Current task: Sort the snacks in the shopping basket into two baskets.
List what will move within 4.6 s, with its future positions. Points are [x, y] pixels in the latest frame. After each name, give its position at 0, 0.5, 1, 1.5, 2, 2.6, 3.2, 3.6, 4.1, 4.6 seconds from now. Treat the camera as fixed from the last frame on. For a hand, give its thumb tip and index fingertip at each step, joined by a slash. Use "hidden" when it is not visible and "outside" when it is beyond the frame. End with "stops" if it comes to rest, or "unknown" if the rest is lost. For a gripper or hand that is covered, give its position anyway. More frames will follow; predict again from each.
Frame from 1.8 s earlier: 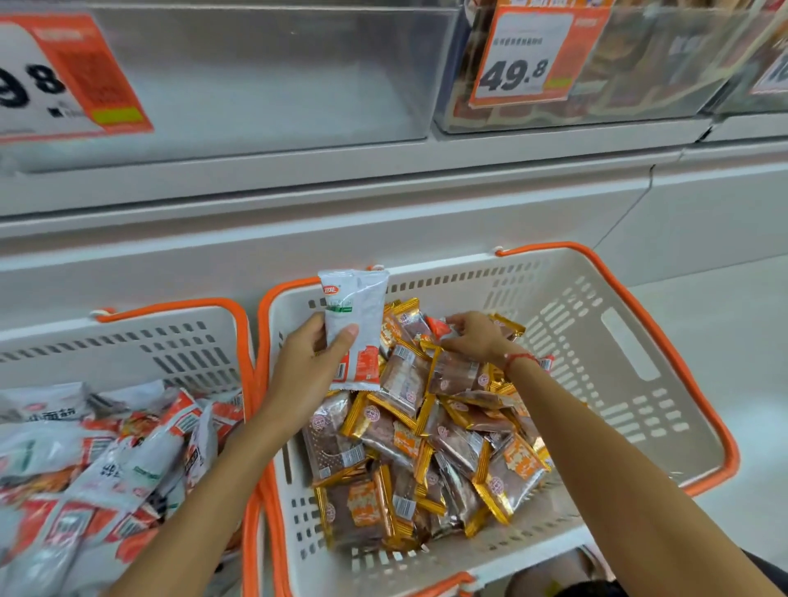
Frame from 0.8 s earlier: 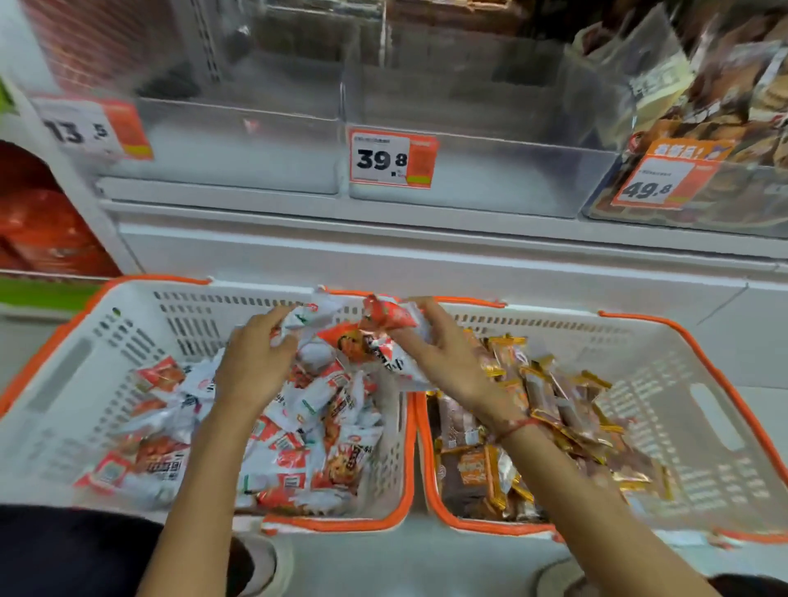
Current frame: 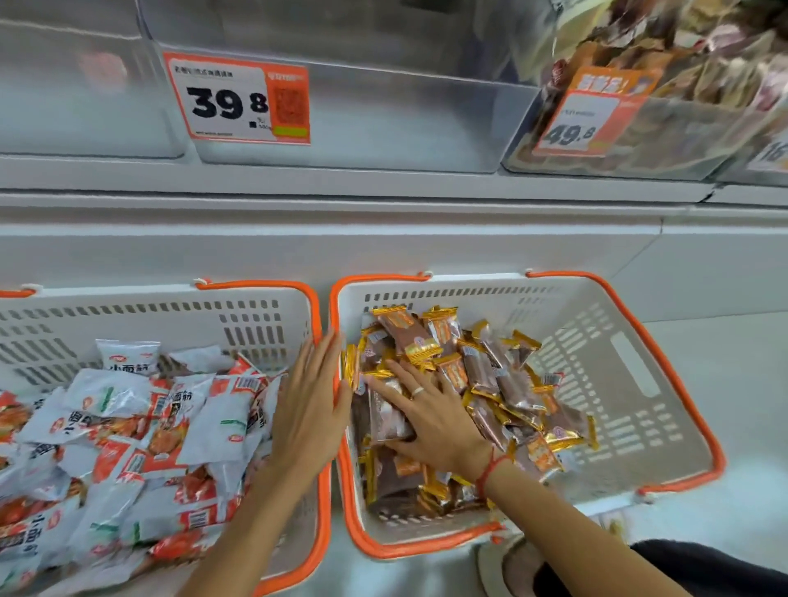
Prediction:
white and orange snack packet: hidden [385, 325] [385, 325] [385, 325] [377, 331] [284, 330] [278, 324] [259, 330] [288, 322] [284, 304]
white and orange snack packet: hidden hidden hidden hidden hidden hidden [369, 415] [369, 415] [376, 398] [310, 339]
left hand: [344, 372]/[335, 325] [345, 364]/[330, 322] [341, 356]/[326, 315] [342, 355]/[328, 313] [371, 351]/[335, 309] [284, 341]/[287, 339] [276, 325]/[280, 319] [252, 328]/[262, 317] [282, 318]/[292, 308] [325, 364]/[311, 333]
right hand: [383, 443]/[371, 372] [501, 371]/[498, 354] [437, 377]/[435, 364] [413, 340]/[394, 319] [394, 333]/[399, 328] [360, 451]/[352, 380] [461, 382]/[460, 360] [371, 397]/[362, 374] [401, 382]/[402, 372] [353, 303]/[354, 275]

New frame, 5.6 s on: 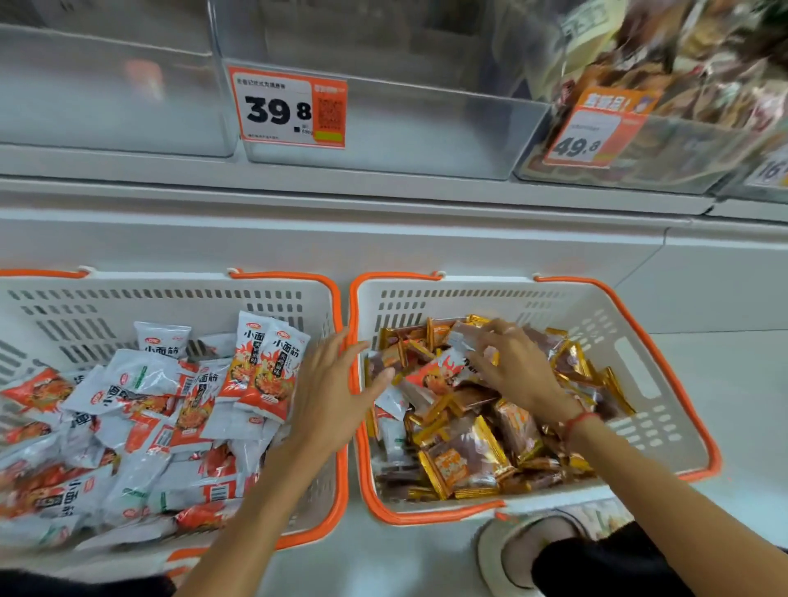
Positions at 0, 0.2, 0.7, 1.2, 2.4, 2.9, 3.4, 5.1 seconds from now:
white and orange snack packet: [443, 369] [432, 349] [275, 344] [275, 344] [275, 344] hidden hidden hidden
white and orange snack packet: [390, 416] [390, 416] [390, 416] [383, 408] [256, 334] [245, 364] [212, 363] [212, 363]
white and orange snack packet: hidden hidden [415, 348] [415, 348] [411, 350] [432, 365] [394, 302] [276, 371]
left hand: [393, 369]/[369, 334] [442, 367]/[410, 307] [348, 332]/[311, 297] [367, 369]/[354, 324] [274, 341]/[231, 310] [305, 368]/[308, 346] [408, 322]/[395, 291] [362, 369]/[358, 326]
right hand: [467, 351]/[477, 356] [442, 319]/[471, 342] [409, 376]/[400, 383] [388, 397]/[392, 391] [414, 328]/[410, 337] [438, 369]/[438, 359] [413, 293]/[404, 285] [393, 459]/[390, 394]

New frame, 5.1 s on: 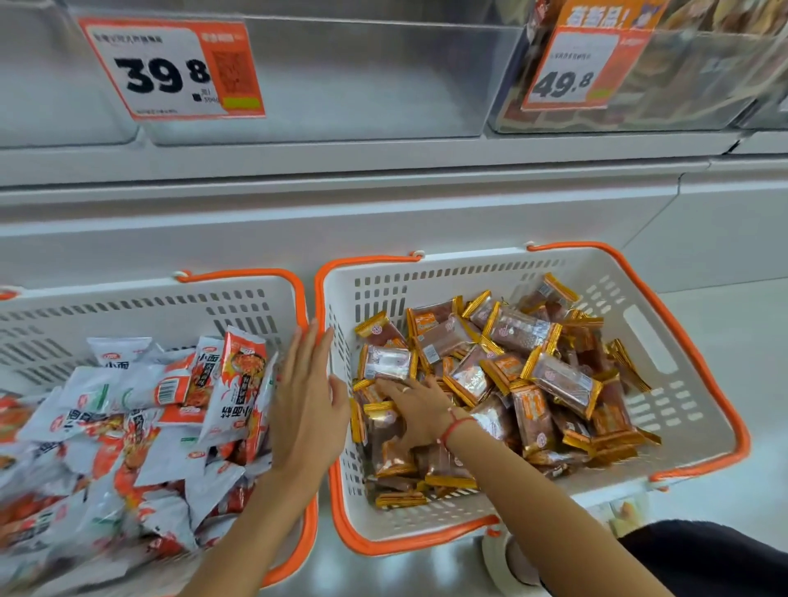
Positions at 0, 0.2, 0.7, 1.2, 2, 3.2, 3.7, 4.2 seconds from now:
white and orange snack packet: hidden hidden [373, 413] [373, 407] [386, 354] [249, 363] [241, 388] [241, 388]
left hand: [332, 373]/[325, 325] [331, 371]/[324, 324] [334, 370]/[312, 321] [341, 371]/[313, 321] [409, 365]/[379, 305] [267, 363]/[224, 341] [335, 355]/[307, 309] [332, 354]/[306, 315]
right hand: [386, 457]/[380, 386] [389, 447]/[369, 371] [472, 339]/[482, 305] [399, 383]/[400, 377] [419, 339]/[407, 325] [391, 450]/[380, 418] [372, 365]/[380, 354] [405, 389]/[398, 377]

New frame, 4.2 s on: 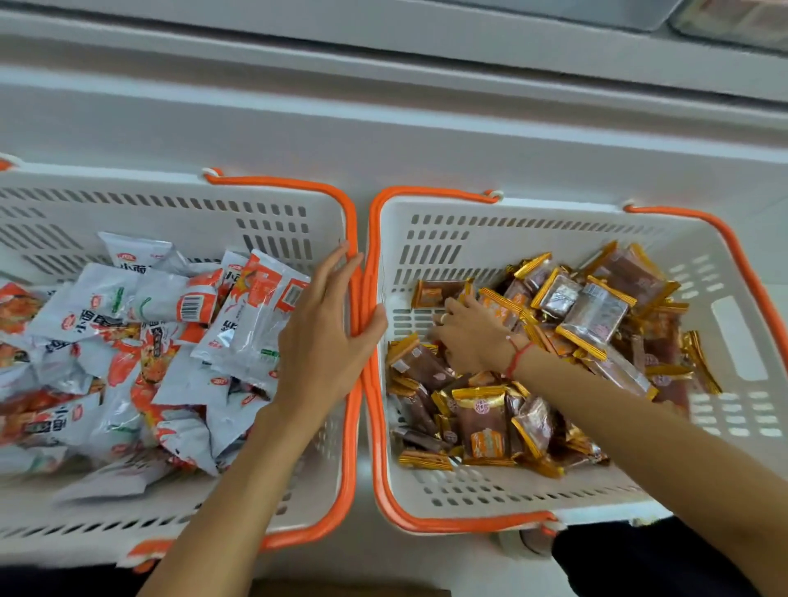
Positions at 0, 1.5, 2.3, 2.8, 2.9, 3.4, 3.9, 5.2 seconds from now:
white and orange snack packet: hidden [238, 254] [212, 406] stops
white and orange snack packet: hidden hidden hidden [526, 428] [521, 427] [516, 428] [522, 371] [302, 394]
left hand: [387, 301]/[359, 249] [232, 250]/[218, 261] [512, 451]/[544, 372] [528, 382]/[529, 363] [517, 426]/[520, 379] [493, 411]/[512, 376] [529, 364]/[520, 339] [487, 400]/[478, 339]
right hand: [443, 345]/[436, 330] [526, 380]/[508, 351] [600, 438]/[569, 348] [585, 417]/[570, 349] [583, 417]/[568, 349] [585, 409]/[572, 345] [570, 406]/[569, 348] [521, 404]/[521, 379]

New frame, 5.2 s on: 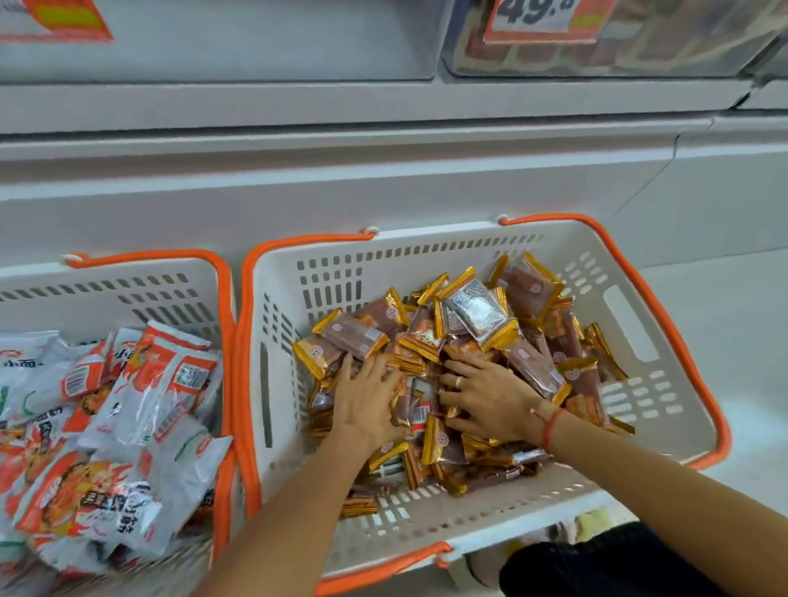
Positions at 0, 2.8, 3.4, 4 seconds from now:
white and orange snack packet: hidden [337, 365] [340, 357] [38, 371]
white and orange snack packet: [421, 409] [397, 411] [397, 412] [70, 403]
left hand: [414, 429]/[399, 368] [350, 385]/[319, 350] [342, 377]/[317, 346] [21, 384]/[17, 370]
right hand: [447, 426]/[448, 401] [422, 398]/[411, 401] [411, 398]/[413, 387] [112, 393]/[134, 355]

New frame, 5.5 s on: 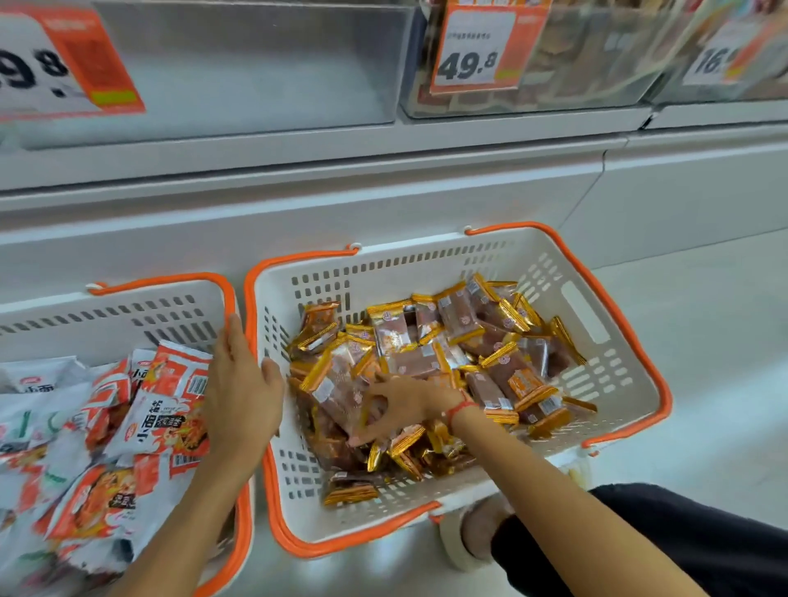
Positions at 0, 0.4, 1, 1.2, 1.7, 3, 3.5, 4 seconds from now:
left hand: [267, 356]/[230, 313] [266, 357]/[238, 314] [268, 357]/[242, 314] [266, 356]/[239, 312] [263, 358]/[233, 319] [383, 366]/[371, 349] [345, 333]/[352, 327] [383, 361]/[386, 346]
right hand: [386, 431]/[395, 416] [494, 364]/[533, 341] [352, 343]/[342, 339] [444, 303]/[445, 300] [443, 321]/[467, 313] [458, 341]/[460, 293] [444, 468]/[427, 434] [455, 383]/[457, 379]

